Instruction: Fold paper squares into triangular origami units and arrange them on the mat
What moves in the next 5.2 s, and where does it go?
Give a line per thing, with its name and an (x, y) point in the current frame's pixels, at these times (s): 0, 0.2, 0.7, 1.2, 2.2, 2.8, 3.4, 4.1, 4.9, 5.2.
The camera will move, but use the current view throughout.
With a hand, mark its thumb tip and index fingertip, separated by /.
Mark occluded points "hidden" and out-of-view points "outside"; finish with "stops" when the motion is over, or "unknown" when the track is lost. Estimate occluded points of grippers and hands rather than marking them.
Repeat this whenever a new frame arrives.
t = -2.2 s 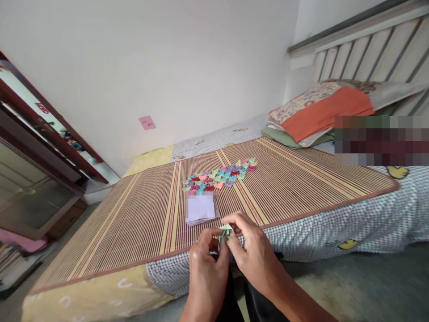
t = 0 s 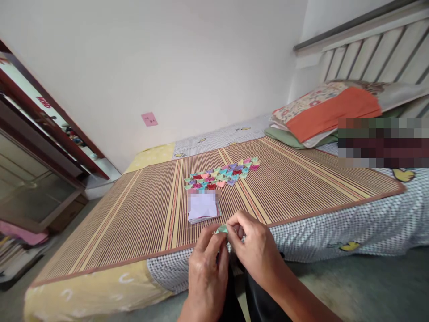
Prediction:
light green origami piece: (222, 230) (223, 233) (222, 239) (222, 238) (220, 238) (220, 238) (224, 241) (223, 240) (222, 241) (220, 242)
left hand: (221, 240)/(232, 235) (218, 235)/(226, 238) (222, 236)/(230, 242) (221, 233)/(222, 232) (216, 236)/(221, 237) (213, 236)/(216, 240) (213, 232)/(221, 226) (224, 236)/(225, 228) (225, 237)/(227, 232) (227, 237)/(229, 233)
right hand: (232, 225)/(231, 235) (232, 226)/(230, 233) (235, 239)/(228, 252) (233, 242)/(226, 252) (226, 240)/(227, 252) (226, 240)/(226, 255) (231, 234)/(231, 246) (232, 232)/(228, 241) (234, 236)/(233, 248) (233, 239)/(228, 248)

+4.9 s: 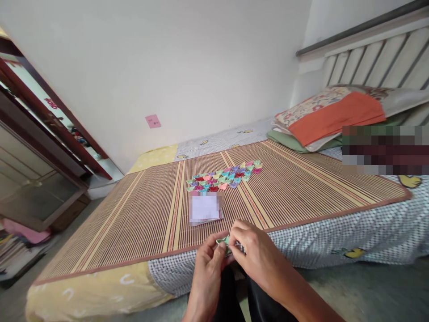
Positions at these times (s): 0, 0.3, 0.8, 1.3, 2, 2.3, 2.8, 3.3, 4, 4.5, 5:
light green origami piece: (225, 243) (223, 245) (225, 246) (220, 267) (223, 263) (220, 258) (220, 261) (223, 257) (225, 254) (229, 256) (230, 259)
left hand: (228, 240)/(230, 235) (230, 239)/(232, 236) (231, 252)/(229, 232) (216, 246)/(229, 247) (225, 254)/(227, 244) (220, 250)/(224, 246) (226, 257)/(228, 252) (223, 253)/(222, 246) (223, 249)/(217, 243) (229, 247)/(221, 248) (228, 250)/(222, 252)
right hand: (237, 239)/(236, 251) (235, 242)/(231, 250) (233, 235)/(234, 251) (222, 261)/(226, 272) (225, 256)/(225, 266) (225, 259)/(220, 265) (229, 258)/(225, 268) (232, 257)/(224, 262) (231, 245)/(230, 257) (237, 248)/(238, 261) (243, 249)/(242, 260)

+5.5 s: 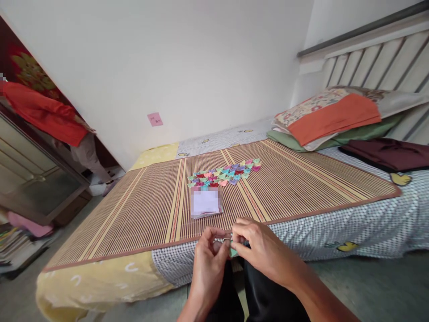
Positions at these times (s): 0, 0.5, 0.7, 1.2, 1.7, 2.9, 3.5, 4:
light green origami piece: (233, 248) (230, 250) (233, 251) (230, 231) (232, 226) (227, 231) (223, 231) (224, 235)
left hand: (230, 239)/(225, 239) (223, 244)/(231, 251) (226, 252)/(233, 255) (223, 235)/(228, 240) (226, 233)/(233, 235) (223, 239)/(232, 237) (218, 238)/(225, 237) (218, 238)/(227, 235)
right hand: (242, 241)/(243, 248) (238, 244)/(241, 255) (235, 242)/(237, 252) (232, 233)/(232, 220) (236, 229)/(224, 217) (234, 226)/(228, 233) (232, 227)/(223, 229) (233, 231)/(225, 234)

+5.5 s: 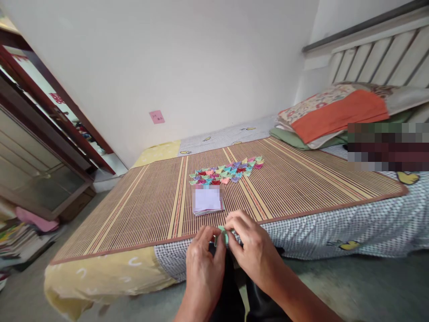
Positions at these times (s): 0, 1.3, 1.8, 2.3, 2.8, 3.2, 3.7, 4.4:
light green origami piece: (223, 233) (224, 231) (228, 236) (227, 232) (228, 232) (229, 231) (232, 231) (233, 227)
left hand: (220, 234)/(225, 241) (219, 234)/(227, 236) (220, 237)/(230, 240) (221, 233)/(228, 236) (222, 232)/(230, 236) (223, 230)/(228, 235) (227, 229)/(233, 237) (225, 228)/(220, 215)
right hand: (232, 229)/(226, 235) (234, 232)/(229, 237) (238, 228)/(236, 236) (237, 232)/(231, 235) (237, 230)/(235, 235) (235, 225)/(237, 231) (240, 226)/(240, 231) (244, 221)/(244, 227)

